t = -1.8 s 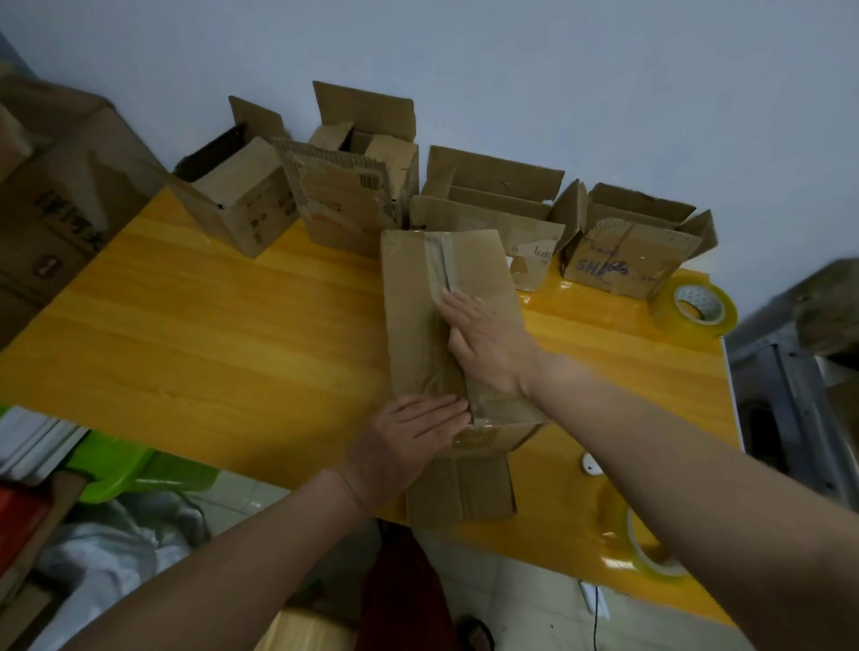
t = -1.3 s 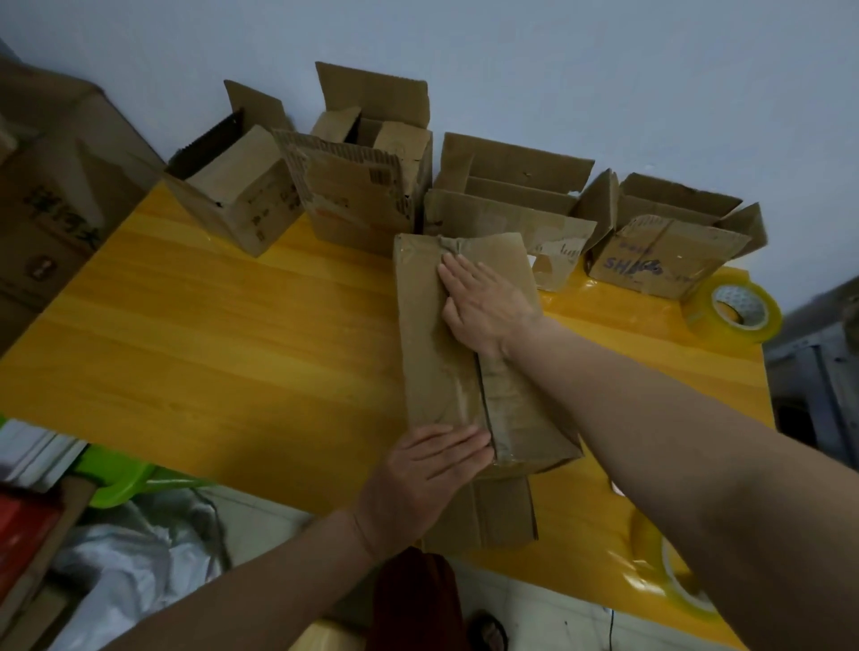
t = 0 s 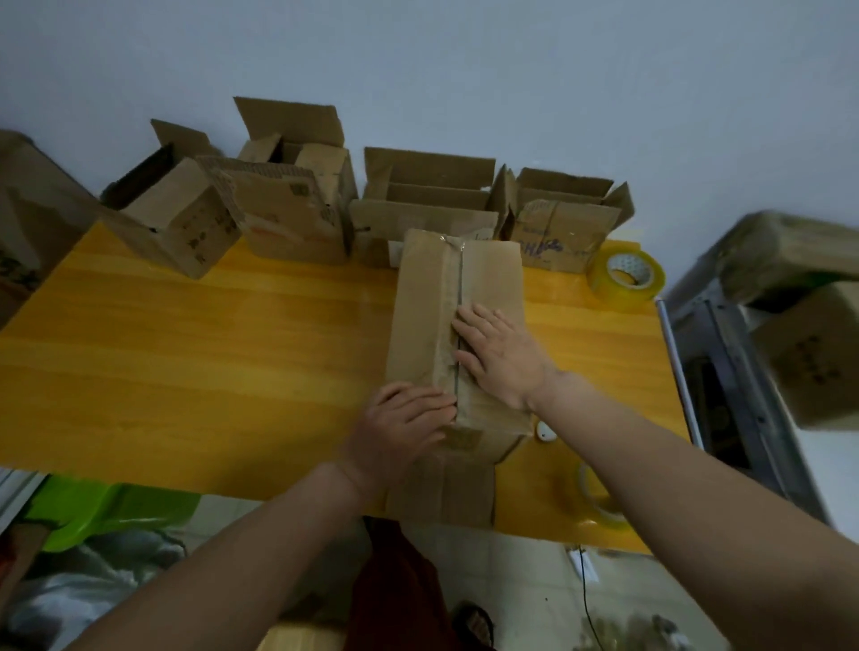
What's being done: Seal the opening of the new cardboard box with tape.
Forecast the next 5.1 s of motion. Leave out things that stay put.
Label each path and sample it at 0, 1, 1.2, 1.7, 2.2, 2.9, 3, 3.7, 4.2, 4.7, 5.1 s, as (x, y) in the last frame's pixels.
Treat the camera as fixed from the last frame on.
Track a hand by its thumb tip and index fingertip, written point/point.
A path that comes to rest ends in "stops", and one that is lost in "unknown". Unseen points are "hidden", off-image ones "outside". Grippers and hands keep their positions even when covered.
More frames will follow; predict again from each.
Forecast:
long brown cardboard box with taped seam: (456, 344) (470, 369) (474, 374) stops
roll of yellowish clear packing tape: (604, 491) (604, 472) (618, 428) (639, 421) (645, 375) (639, 407) (640, 409) (618, 460) (611, 468) (602, 453) (578, 456)
left hand: (447, 429)/(450, 416) (536, 474)/(529, 387) (587, 446)/(561, 355) (622, 424)/(620, 411) (564, 367)/(557, 367) (509, 403)/(502, 397) (507, 403)/(498, 397) (436, 436)/(439, 464) (378, 434)/(379, 464) (378, 410)/(379, 434) (396, 422)/(391, 435)
right hand: (454, 349)/(453, 313) (612, 498)/(601, 460) (631, 462)/(621, 438) (650, 460)/(636, 426) (648, 432)/(725, 335) (668, 425)/(678, 392) (661, 420)/(684, 393) (655, 470)/(657, 456) (646, 481)/(630, 450) (650, 460)/(625, 424) (630, 457)/(597, 424)

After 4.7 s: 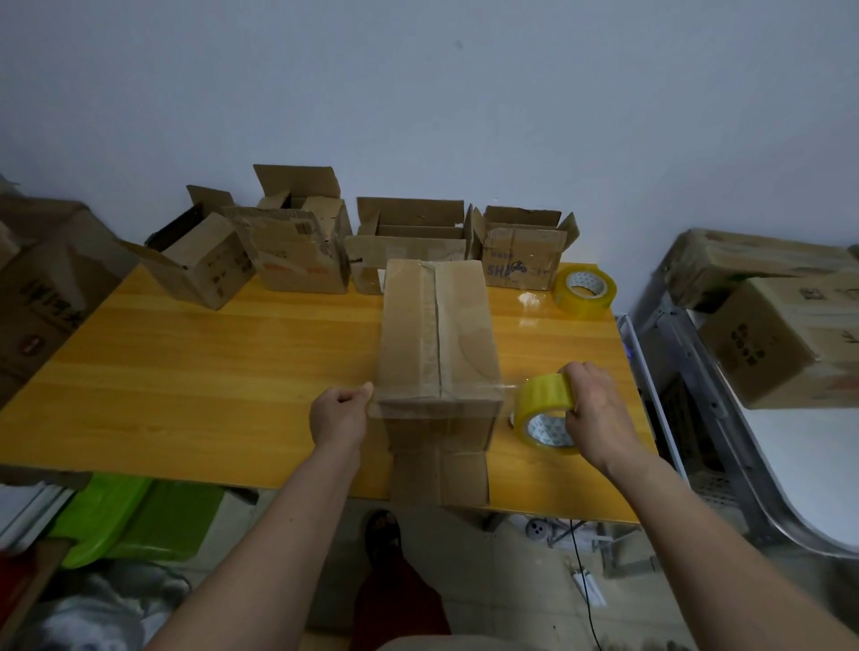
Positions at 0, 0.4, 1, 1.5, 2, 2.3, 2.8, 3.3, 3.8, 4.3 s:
long brown cardboard box with taped seam: (439, 352) (439, 352) (428, 350) (391, 343) (433, 345) (454, 323) (457, 304) (452, 306) stops
roll of yellowish clear packing tape: (549, 412) (533, 421) (515, 424) (448, 447) (433, 472) (415, 431) (411, 418) stops
small white box cutter: (523, 414) (523, 414) (523, 414) (523, 414) (521, 414) (495, 390) (436, 335) (400, 339) (400, 339) (407, 324)
left hand: (363, 383)/(363, 401) (379, 396)/(375, 409) (366, 398)/(370, 412) (428, 397)/(380, 363) (418, 411)/(405, 368) (411, 376)/(416, 341) (415, 360)/(359, 366) (403, 381)/(395, 381) (416, 389)/(403, 384) (408, 388)/(399, 391)
right hand: (585, 412)/(562, 383) (573, 416)/(545, 392) (542, 424)/(521, 392) (449, 449)/(443, 411) (502, 423)/(512, 411) (522, 435)/(516, 428) (428, 339)/(433, 347) (394, 337)/(400, 343) (391, 336)/(400, 344) (400, 330)/(397, 328)

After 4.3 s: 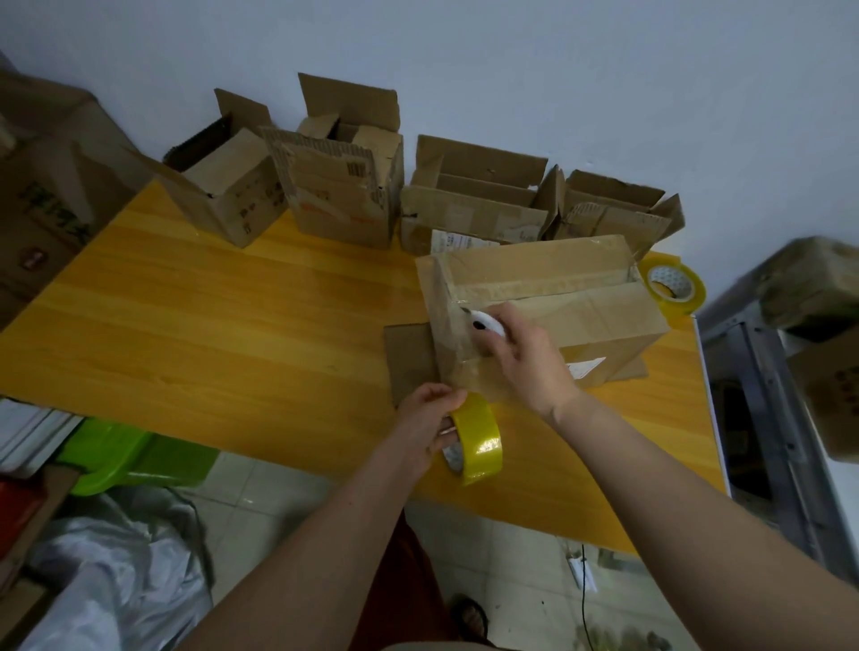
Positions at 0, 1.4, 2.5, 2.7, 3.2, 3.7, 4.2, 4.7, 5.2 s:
long brown cardboard box with taped seam: (544, 314) (541, 319) (541, 319) (541, 319) (541, 319) (541, 319) (544, 311) (509, 328) (513, 326)
roll of yellowish clear packing tape: (472, 438) (483, 457) (630, 496) (606, 483) (638, 483) (641, 469) (622, 454) stops
small white box cutter: (487, 325) (535, 430) hidden hidden hidden (547, 436) stops
left hand: (469, 395)/(458, 396) (471, 414)/(462, 415) (593, 433)/(590, 431) (590, 414)/(588, 414) (605, 424)/(605, 426) (533, 389)/(549, 386) (498, 347)/(489, 311) (459, 367)/(448, 335) (414, 348)/(425, 328)
right hand: (479, 332)/(474, 328) (543, 423)/(544, 399) (600, 416)/(612, 439) (605, 421)/(614, 387) (614, 446)/(633, 400) (614, 472)/(599, 440) (560, 352)/(594, 342) (531, 328)/(571, 325) (485, 392)/(501, 358)

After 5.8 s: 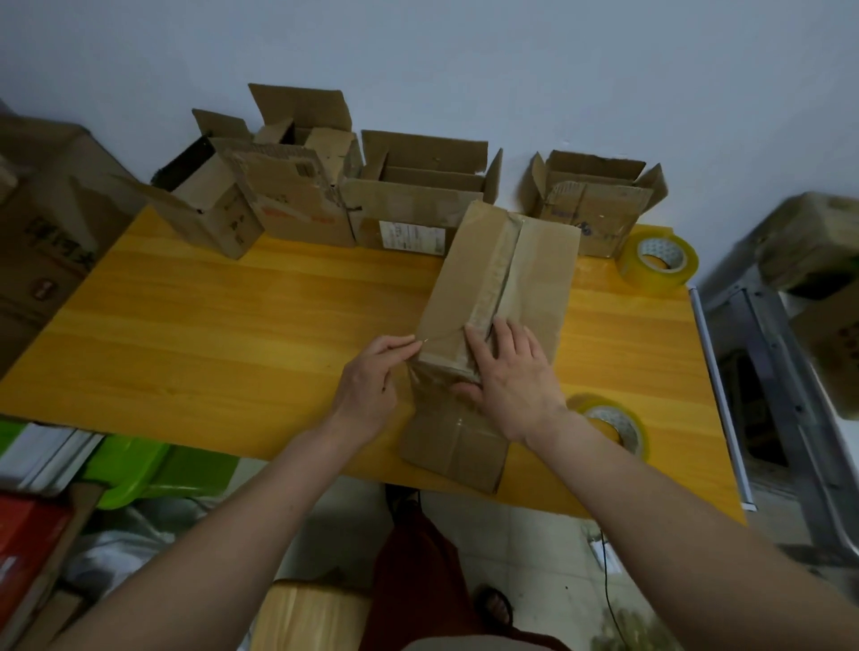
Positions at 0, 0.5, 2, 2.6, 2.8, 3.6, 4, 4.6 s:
long brown cardboard box with taped seam: (497, 311) (495, 313) (492, 303) (386, 323) (335, 334) (446, 340) (473, 327) (482, 322)
small white box cutter: (544, 415) (544, 415) (544, 415) (544, 415) (544, 415) (544, 415) (544, 415) (584, 375)
left hand: (378, 365)/(411, 339) (399, 366)/(421, 345) (428, 314)/(432, 293) (374, 378)/(398, 317) (308, 374)/(327, 335) (461, 444)/(461, 357) (470, 397)/(489, 332) (515, 446)/(517, 350)
right hand: (452, 377)/(470, 315) (432, 368)/(460, 304) (500, 387)/(498, 344) (496, 304)/(520, 272) (454, 332)/(479, 294) (491, 353)/(503, 328) (561, 361)/(552, 363) (553, 396)/(566, 377)

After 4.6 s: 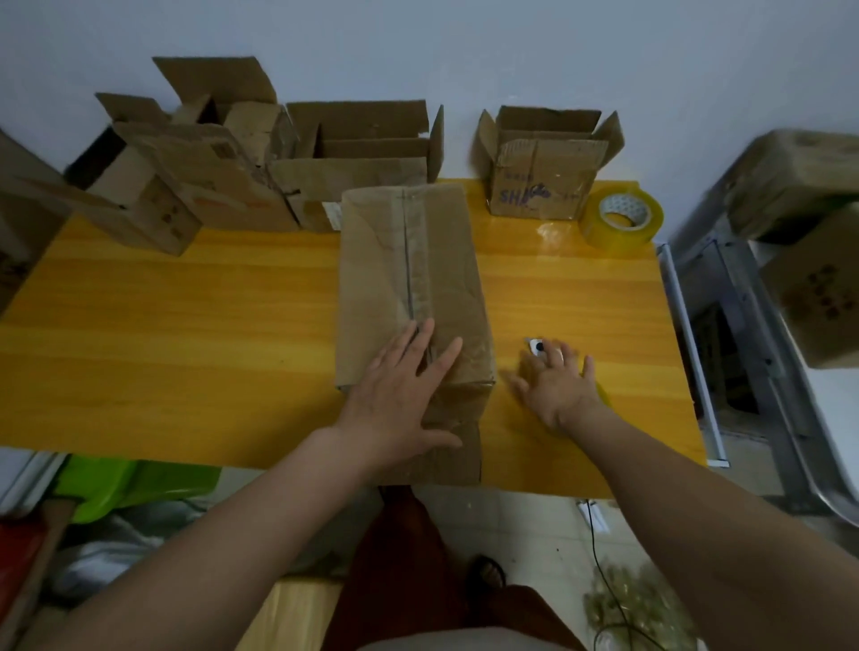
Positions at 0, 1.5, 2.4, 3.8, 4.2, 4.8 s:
roll of yellowish clear packing tape: (570, 400) (558, 374) (578, 353) (505, 356) (482, 371) (469, 354)
small white box cutter: (540, 349) (552, 363) stops
left hand: (463, 434)/(457, 332) (489, 359)/(513, 323) (481, 315)/(494, 324) (367, 387)/(368, 398) (305, 395)/(315, 421) (312, 373)/(316, 387)
right hand: (511, 373)/(527, 351) (550, 416)/(547, 386) (585, 384)/(637, 295) (535, 367)/(536, 332) (520, 369)/(516, 339) (516, 355)/(505, 319)

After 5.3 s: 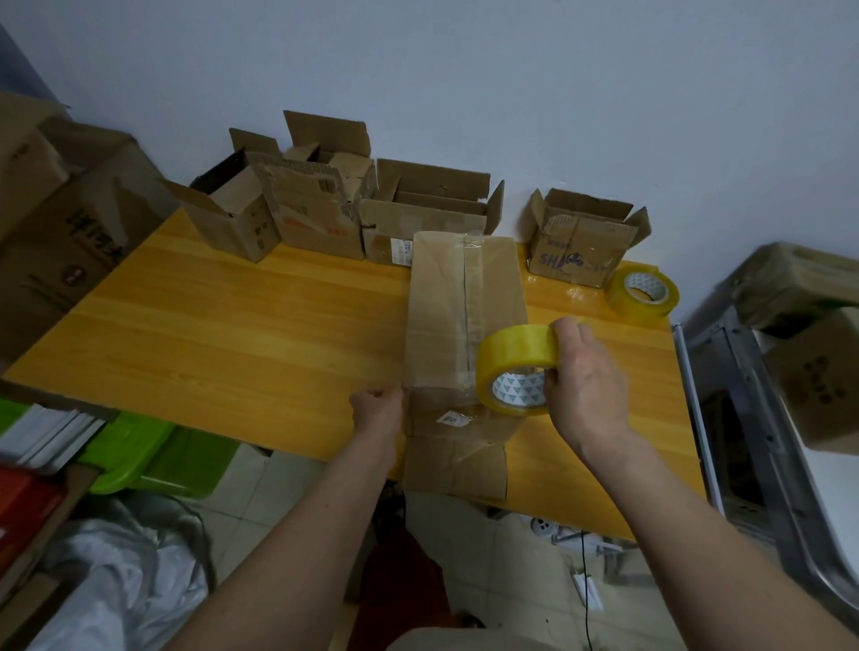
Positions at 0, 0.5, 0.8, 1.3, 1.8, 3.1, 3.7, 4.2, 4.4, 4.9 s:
long brown cardboard box with taped seam: (462, 338) (459, 341) (460, 340) (465, 336) (457, 338) (405, 319) stops
roll of yellowish clear packing tape: (519, 369) (520, 367) (523, 368) (595, 391) (562, 414) (530, 434) (482, 441) (447, 452) (445, 455) (441, 457)
small white box cutter: (580, 395) (580, 395) (580, 395) (580, 395) (580, 395) (580, 395) (559, 396) (452, 407) (443, 414) (485, 394)
left hand: (394, 385)/(392, 391) (436, 408)/(444, 354) (447, 424)/(441, 361) (440, 432)/(440, 362) (433, 431)/(457, 366) (522, 430)/(486, 437) (467, 433)/(449, 420) (426, 433)/(421, 429) stops
right hand: (564, 373)/(557, 342) (553, 366)/(554, 332) (550, 370)/(552, 347) (636, 401)/(633, 364) (602, 426)/(598, 396) (540, 451)/(543, 417) (556, 408)/(553, 394) (452, 409)/(441, 402) (446, 413)/(442, 412) (482, 401)/(485, 398)

